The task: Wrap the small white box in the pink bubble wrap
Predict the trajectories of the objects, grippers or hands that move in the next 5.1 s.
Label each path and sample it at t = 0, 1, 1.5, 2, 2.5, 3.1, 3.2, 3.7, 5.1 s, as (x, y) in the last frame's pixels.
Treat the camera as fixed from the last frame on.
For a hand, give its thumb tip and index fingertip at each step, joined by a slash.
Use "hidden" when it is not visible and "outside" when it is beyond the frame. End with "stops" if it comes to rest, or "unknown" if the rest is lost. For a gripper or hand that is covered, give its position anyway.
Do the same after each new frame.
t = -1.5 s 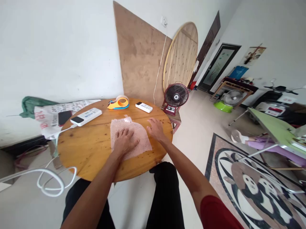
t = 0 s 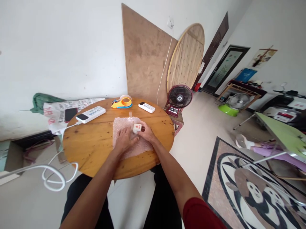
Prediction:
small white box: (137, 128) (132, 131) (132, 131) (131, 132) (131, 131) (131, 131) (131, 131) (131, 131) (134, 131)
left hand: (137, 138)/(132, 128) (132, 147)/(125, 133) (130, 144)/(123, 133) (129, 144)/(123, 133) (129, 144)/(123, 133) (125, 142)/(121, 135) (125, 142)/(122, 135) (128, 147)/(128, 143) (132, 153)/(132, 155)
right hand: (136, 133)/(137, 123) (134, 135)/(131, 126) (134, 135)/(132, 126) (133, 135)/(131, 126) (134, 135)/(133, 124) (142, 125)/(142, 119) (141, 125)/(142, 119) (142, 125)/(142, 119) (137, 134)/(134, 126)

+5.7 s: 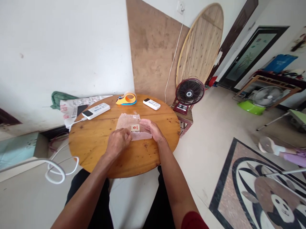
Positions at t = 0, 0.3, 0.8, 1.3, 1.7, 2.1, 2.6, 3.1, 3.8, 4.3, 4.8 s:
left hand: (129, 135)/(129, 136) (131, 127)/(130, 128) (132, 127)/(130, 127) (131, 128)/(130, 128) (132, 128)/(130, 128) (132, 128)/(130, 128) (132, 128)/(130, 128) (120, 132)/(113, 130) (120, 128)/(117, 132) (127, 132)/(123, 134) (129, 129)/(128, 131)
right hand: (146, 121)/(141, 121) (140, 130)/(140, 123) (141, 125)/(141, 127) (141, 126)/(141, 128) (141, 128)/(141, 126) (143, 128)/(139, 125) (134, 131)/(134, 129) (135, 131)/(134, 129) (135, 131)/(134, 129) (134, 132)/(134, 129) (132, 134)/(134, 129)

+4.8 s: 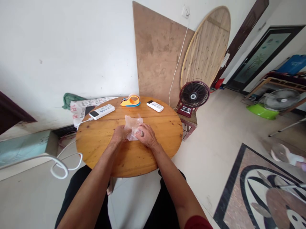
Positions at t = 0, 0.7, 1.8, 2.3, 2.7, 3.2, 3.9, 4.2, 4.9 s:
pink bubble wrap sheet: (133, 129) (136, 128) (138, 126) (140, 127) (140, 127) (139, 127) (138, 126) (137, 126) (135, 126)
left hand: (131, 130)/(130, 132) (133, 131)/(131, 132) (137, 135)/(140, 135) (137, 136)/(141, 135) (138, 136)/(140, 138) (138, 136)/(142, 134) (138, 136)/(142, 134) (138, 137)/(143, 134) (136, 136)/(137, 129)
right hand: (135, 135)/(136, 130) (134, 135)/(136, 130) (139, 138)/(138, 127) (148, 128)/(150, 122) (148, 133)/(151, 132) (150, 131)/(149, 132) (145, 129)/(146, 134) (143, 129)/(143, 132) (140, 135)/(137, 133)

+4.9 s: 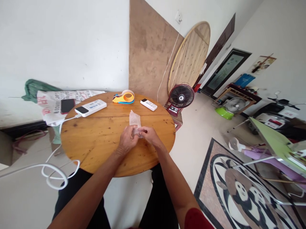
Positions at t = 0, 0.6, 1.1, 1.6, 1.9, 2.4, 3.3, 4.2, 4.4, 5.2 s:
right hand: (140, 133)/(137, 131) (142, 135)/(140, 134) (142, 132)/(138, 126) (141, 123)/(138, 124) (145, 122)/(141, 122) (140, 118)/(138, 118) (143, 119)/(140, 117) (140, 119)/(137, 119) (138, 120)/(135, 120) (139, 117)/(139, 115)

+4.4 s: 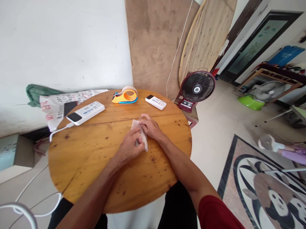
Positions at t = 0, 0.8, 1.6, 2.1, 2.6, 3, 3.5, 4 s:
pink bubble wrap sheet: (140, 134) (140, 132) (140, 132) (140, 132) (140, 132) (140, 134) (139, 141) (138, 146)
left hand: (141, 144)/(140, 144) (141, 143)/(146, 136) (141, 143)/(146, 136) (141, 143)/(146, 136) (141, 142)/(143, 135) (140, 142)/(139, 135) (141, 142)/(137, 135) (138, 147)/(138, 141)
right hand: (142, 125)/(138, 124) (143, 121)/(143, 118) (140, 124)/(141, 122) (139, 124)/(142, 124) (140, 123)/(142, 122) (140, 127)/(142, 126) (142, 139)/(142, 137) (141, 149)/(140, 149)

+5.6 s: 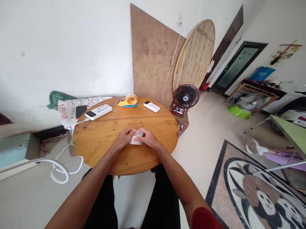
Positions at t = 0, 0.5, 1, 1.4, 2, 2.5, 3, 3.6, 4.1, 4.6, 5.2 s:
right hand: (136, 140)/(136, 133) (137, 136)/(137, 132) (137, 135)/(136, 132) (137, 135)/(136, 131) (140, 134)/(143, 126) (139, 136)/(141, 127) (139, 131)/(138, 128) (137, 131)/(134, 132) (136, 142)/(134, 134) (137, 140)/(134, 135) (136, 142)/(136, 131)

